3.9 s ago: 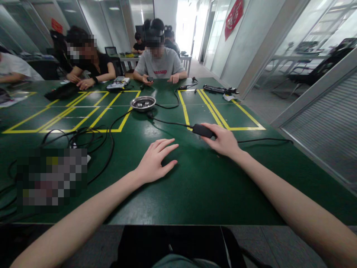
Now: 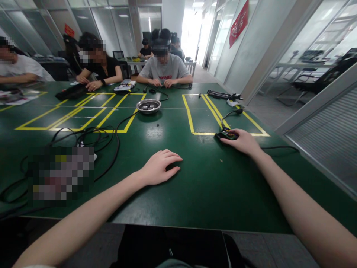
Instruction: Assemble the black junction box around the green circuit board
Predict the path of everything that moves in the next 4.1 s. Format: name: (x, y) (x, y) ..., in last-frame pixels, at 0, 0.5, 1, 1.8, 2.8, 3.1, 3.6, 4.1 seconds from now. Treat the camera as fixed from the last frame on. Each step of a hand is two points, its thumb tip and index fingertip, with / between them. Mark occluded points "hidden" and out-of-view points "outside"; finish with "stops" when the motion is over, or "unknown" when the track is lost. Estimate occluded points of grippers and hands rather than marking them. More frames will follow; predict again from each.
green circuit board with black power cord: (229, 134) (185, 173) (184, 169) (183, 165) (183, 165) (183, 163) stops
black junction box base: (223, 137) (191, 184) (193, 184) (190, 176) stops
black junction box cover: hidden (181, 163) (180, 154) (182, 150) stops
left hand: (179, 168)/(183, 163) (174, 173)/(174, 173) (173, 169)/(176, 167) (174, 163)/(176, 160) (175, 165)/(176, 162) (175, 163)/(176, 160) stops
right hand: (220, 139)/(227, 134) (187, 192)/(179, 171) (187, 185)/(179, 159) (183, 177)/(181, 158) (183, 175)/(185, 158) (181, 173)/(185, 157) (186, 173)/(184, 157) (186, 168)/(185, 154)

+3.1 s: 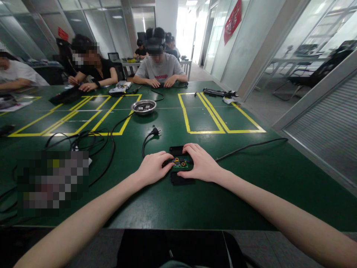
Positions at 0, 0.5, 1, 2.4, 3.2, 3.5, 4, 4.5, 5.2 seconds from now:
black junction box base: (184, 179) (184, 179) (184, 179) (184, 179) (184, 179) (182, 169) stops
left hand: (172, 163)/(173, 161) (171, 162)/(172, 160) (170, 162)/(171, 159) (167, 168)/(170, 168) (166, 167)/(168, 168) (167, 167)/(168, 168) (168, 166)/(170, 168) (168, 166)/(168, 171) (175, 176)/(175, 157)
right hand: (178, 173)/(181, 157) (183, 173)/(181, 157) (183, 168)/(181, 154) (202, 169)/(204, 169) (196, 169)/(200, 168) (193, 164)/(198, 169) (192, 162)/(195, 167) (191, 163)/(193, 164) (188, 157)/(185, 151)

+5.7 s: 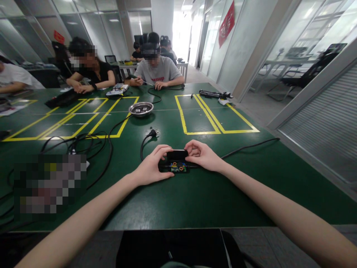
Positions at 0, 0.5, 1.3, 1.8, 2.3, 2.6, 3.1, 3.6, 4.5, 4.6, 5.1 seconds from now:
black junction box cover: (177, 155) (177, 156) (177, 161) (179, 164) (179, 164) (178, 162) stops
left hand: (172, 175)/(174, 152) (172, 174)/(176, 152) (172, 174)/(176, 160) (172, 173)/(175, 166) (172, 171)/(176, 165) (173, 170)/(175, 163) (169, 169)/(171, 163) (173, 169)/(171, 165) (179, 170)/(175, 163) (177, 165)/(174, 165) (177, 172)/(171, 163)
right hand: (185, 161)/(185, 152) (186, 161)/(182, 153) (185, 164)/(185, 159) (188, 171)/(187, 166) (190, 173)/(177, 162) (187, 169)/(176, 162) (186, 165)/(175, 160) (181, 167)/(176, 162) (181, 171)/(176, 161) stops

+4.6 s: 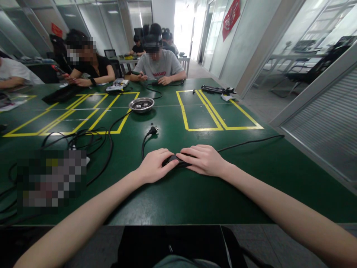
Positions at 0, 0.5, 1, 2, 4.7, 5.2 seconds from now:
black junction box base: (176, 162) (177, 163) (178, 162) (172, 161) (244, 130) (233, 130)
left hand: (178, 161)/(175, 161) (178, 168)/(172, 160) (177, 166)/(172, 160) (176, 165)/(173, 158) (172, 162)/(174, 158) (171, 162)/(174, 159)
right hand: (184, 166)/(177, 156) (182, 167)/(176, 156) (181, 165)/(178, 158) (183, 164)/(171, 157) (246, 124)/(253, 122) unknown

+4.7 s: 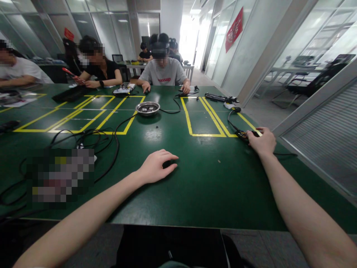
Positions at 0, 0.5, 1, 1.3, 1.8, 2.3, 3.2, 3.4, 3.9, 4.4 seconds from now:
green circuit board with black power cord: hidden hidden hidden hidden (186, 176) (180, 167) (181, 163) stops
black junction box base: (246, 138) (236, 137) (226, 137) (201, 150) (188, 202) (183, 184) (183, 173) stops
black junction box cover: hidden hidden hidden hidden (179, 161) (177, 154) (179, 149) stops
left hand: (176, 165)/(178, 161) (175, 165)/(178, 162) (175, 165)/(179, 164) (175, 165)/(179, 160) (176, 176)/(174, 176) (171, 168)/(175, 164) (174, 165)/(176, 161) (175, 169)/(175, 161) (175, 166)/(175, 160) (174, 166)/(173, 160)

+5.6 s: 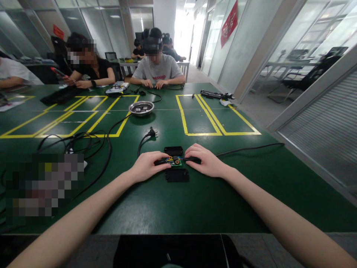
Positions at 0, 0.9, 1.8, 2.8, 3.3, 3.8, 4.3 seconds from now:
green circuit board with black power cord: (175, 162) (177, 173) (177, 172) (175, 164) (174, 162) stops
black junction box base: (177, 176) (177, 176) (177, 175) (176, 168) (174, 165) stops
left hand: (170, 165)/(170, 159) (170, 180)/(171, 172) (171, 179)/(169, 170) (169, 169)/(164, 167) (168, 167)/(168, 154) (168, 167)/(168, 157) (169, 167)/(169, 152)
right hand: (187, 162)/(186, 163) (187, 182)/(188, 173) (189, 171)/(188, 172) (190, 164)/(185, 166) (185, 161)/(176, 153) (185, 162)/(177, 157) (185, 162)/(177, 157)

